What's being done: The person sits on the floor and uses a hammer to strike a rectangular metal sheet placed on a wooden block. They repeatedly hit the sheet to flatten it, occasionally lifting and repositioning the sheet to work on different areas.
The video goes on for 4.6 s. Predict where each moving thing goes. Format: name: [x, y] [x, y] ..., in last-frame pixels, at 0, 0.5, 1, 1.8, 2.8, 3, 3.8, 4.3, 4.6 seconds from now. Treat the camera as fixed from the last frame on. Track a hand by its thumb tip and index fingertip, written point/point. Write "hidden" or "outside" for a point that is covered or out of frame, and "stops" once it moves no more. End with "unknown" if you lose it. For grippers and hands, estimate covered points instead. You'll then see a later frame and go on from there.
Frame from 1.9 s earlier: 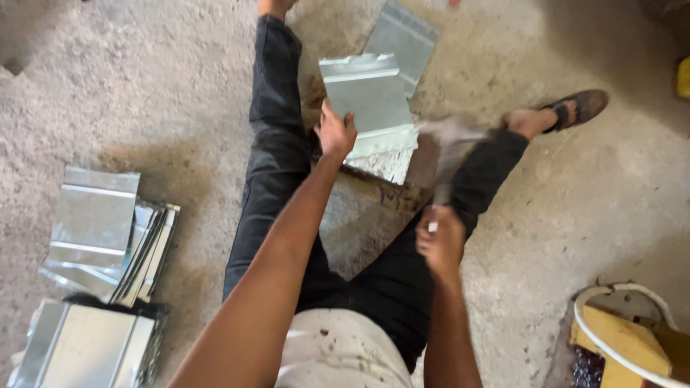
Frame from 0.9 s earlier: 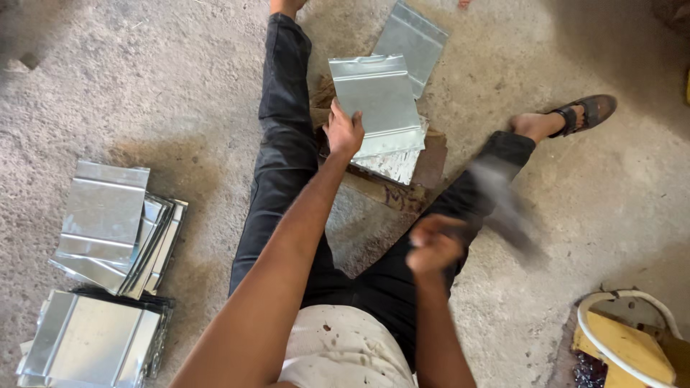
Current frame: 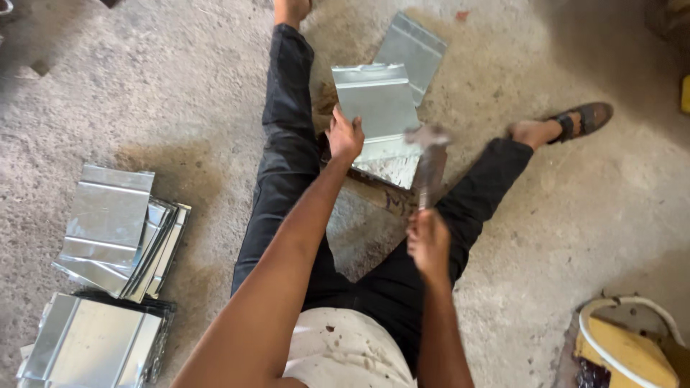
ball-peen hammer: [426, 170] [391, 186] [503, 214] [389, 186] [422, 177] [431, 181] [439, 202] [430, 205] [432, 207]
ridged rectangular metal sheet: [376, 111] [381, 111] [385, 112] [381, 117] [367, 118] [358, 117] [379, 145] [379, 162] [348, 144]
left hand: [358, 120]/[338, 103] [358, 120]/[340, 103] [365, 105]/[346, 103] [361, 110]/[343, 104] [349, 116]/[329, 106] [338, 114]/[316, 104] [363, 184]/[358, 178] [366, 141]/[360, 105] [326, 134]/[307, 118]
right hand: [428, 215]/[414, 225] [396, 215]/[391, 226] [472, 261]/[444, 246] [400, 215]/[395, 222] [422, 198]/[415, 205] [430, 207]/[415, 224] [436, 219]/[419, 229] [429, 225]/[412, 235] [430, 227]/[414, 238]

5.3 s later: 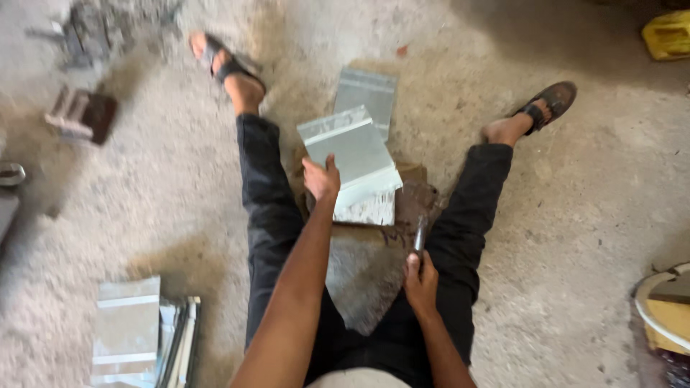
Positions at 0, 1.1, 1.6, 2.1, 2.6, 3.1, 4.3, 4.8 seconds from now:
ball-peen hammer: [422, 226] [385, 211] [475, 242] [602, 277] [498, 172] [402, 205] [464, 198] [407, 188]
left hand: [332, 154]/[311, 158] [337, 152]/[326, 153] [337, 154]/[325, 154] [335, 152]/[323, 151] [335, 154]/[323, 154] [333, 152]/[319, 152] [331, 168]/[299, 159] [331, 168]/[300, 160]
right hand: [411, 254]/[408, 258] [392, 246]/[392, 257] [420, 242]/[411, 239] [575, 290]/[542, 245] [490, 224]/[466, 228] [416, 230]/[408, 240] [444, 225]/[431, 229] [418, 208]/[416, 224]

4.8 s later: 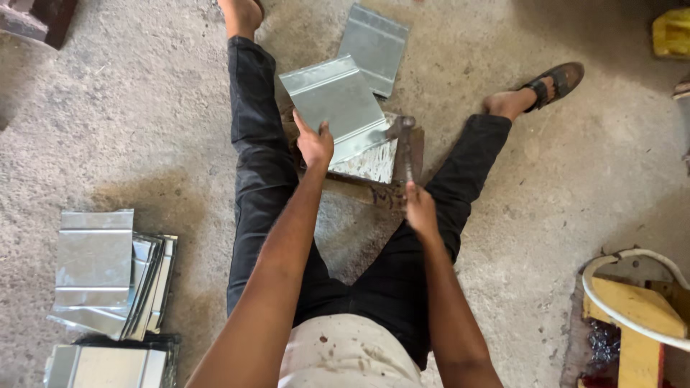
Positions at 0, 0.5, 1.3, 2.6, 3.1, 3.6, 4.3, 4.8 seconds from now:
ball-peen hammer: [408, 157] [416, 166] [409, 165] [530, 154] [485, 143] [405, 169] [424, 151] [388, 174]
ridged rectangular metal sheet: [335, 110] [340, 114] [339, 108] [353, 110] [352, 110] [349, 113] [351, 106] [355, 111]
left hand: [326, 125]/[292, 111] [328, 127]/[296, 111] [328, 123]/[298, 108] [335, 121]/[313, 107] [333, 121]/[314, 108] [332, 119]/[311, 105] [333, 122]/[314, 108] [336, 123]/[317, 109]
right hand: [417, 180]/[411, 195] [424, 193]/[416, 209] [416, 195]/[409, 208] [484, 208]/[453, 202] [478, 200]/[454, 208] [410, 203]/[402, 213] [437, 200]/[418, 209] [403, 206]/[396, 218]

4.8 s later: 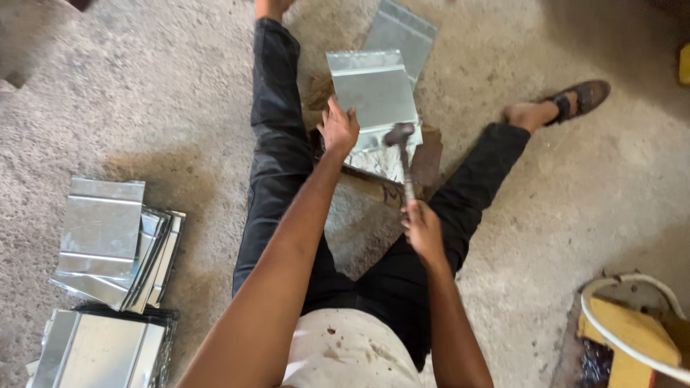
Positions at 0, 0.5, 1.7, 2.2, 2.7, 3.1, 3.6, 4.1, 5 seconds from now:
ball-peen hammer: [404, 167] [493, 216] [455, 190] [388, 179] [395, 203] [410, 207] [413, 206] [418, 195] [405, 160]
ridged rectangular metal sheet: [374, 100] [372, 104] [370, 97] [374, 99] [342, 103] [361, 100] [362, 141] [334, 163] [331, 172]
left hand: [354, 111]/[335, 96] [351, 115]/[333, 100] [346, 110]/[334, 98] [345, 112]/[332, 101] [316, 115]/[305, 105] [344, 134]/[345, 118] [335, 142]/[316, 116] [310, 161]/[278, 140] [305, 171]/[269, 134]
right hand: [416, 201]/[407, 212] [449, 231]/[432, 216] [428, 221]/[412, 213] [391, 215]/[388, 213] [402, 224]/[384, 238] [413, 225]/[393, 232] [411, 223]/[394, 224] [405, 222]/[401, 220] [410, 175]/[407, 192]

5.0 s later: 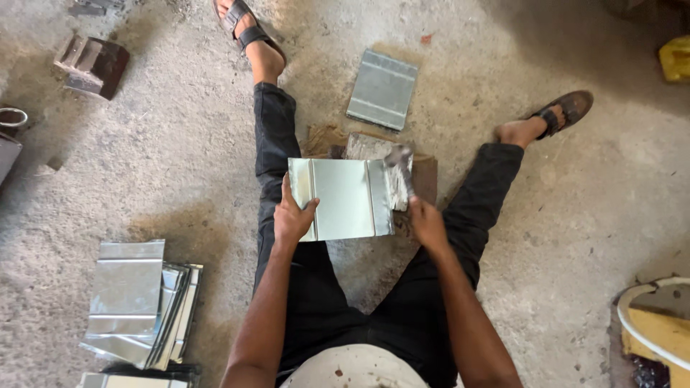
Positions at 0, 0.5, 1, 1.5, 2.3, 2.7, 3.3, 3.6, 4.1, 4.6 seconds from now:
ball-peen hammer: [406, 181] [415, 177] [428, 189] [402, 196] [406, 197] [408, 196] [403, 200] [406, 209] [406, 211] [424, 224]
ridged rectangular metal sheet: [341, 199] [339, 197] [340, 193] [338, 190] [336, 181] [335, 177] [335, 168] [336, 169] [334, 168] [369, 148]
left hand: [317, 201]/[283, 172] [315, 201]/[281, 173] [316, 196]/[282, 170] [313, 192]/[280, 166] [308, 184]/[275, 161] [308, 180]/[274, 159] [310, 173]/[279, 153] [309, 172]/[279, 152] [307, 174]/[277, 158] [376, 245]/[368, 237]
right hand: [412, 194]/[413, 211] [422, 204]/[419, 224] [426, 214]/[414, 231] [407, 211]/[409, 221] [412, 213]/[410, 224] [415, 217]/[411, 235] [409, 219]/[407, 226] [408, 230]/[405, 229] [414, 230]/[408, 239] [426, 229]/[415, 245]

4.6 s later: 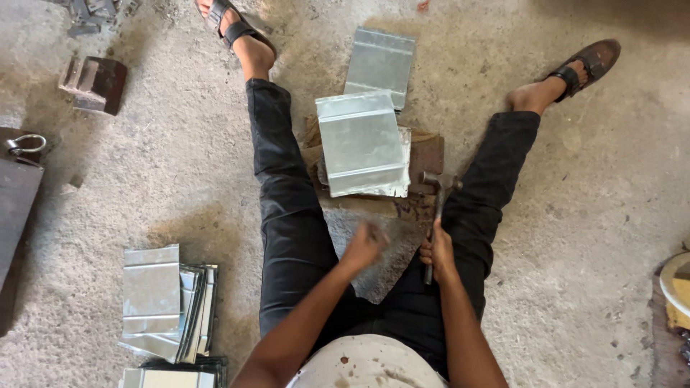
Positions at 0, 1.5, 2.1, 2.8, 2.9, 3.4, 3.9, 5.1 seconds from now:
ball-peen hammer: [438, 213] [446, 203] [454, 209] [515, 207] [532, 229] [456, 172] [452, 182] [430, 195]
left hand: [387, 239]/[379, 231] [415, 380]/[456, 347] [361, 145]/[331, 143] [353, 143]/[328, 138] [350, 142]/[328, 139] [346, 140]/[323, 140] [347, 139]/[320, 139] [352, 139]/[331, 141]
right hand: [440, 219]/[430, 236] [444, 218]/[435, 226] [434, 232]/[458, 219] [469, 240]/[506, 227] [472, 244]/[510, 243] [446, 210]/[462, 195] [437, 213]/[454, 196] [423, 223]/[432, 207]

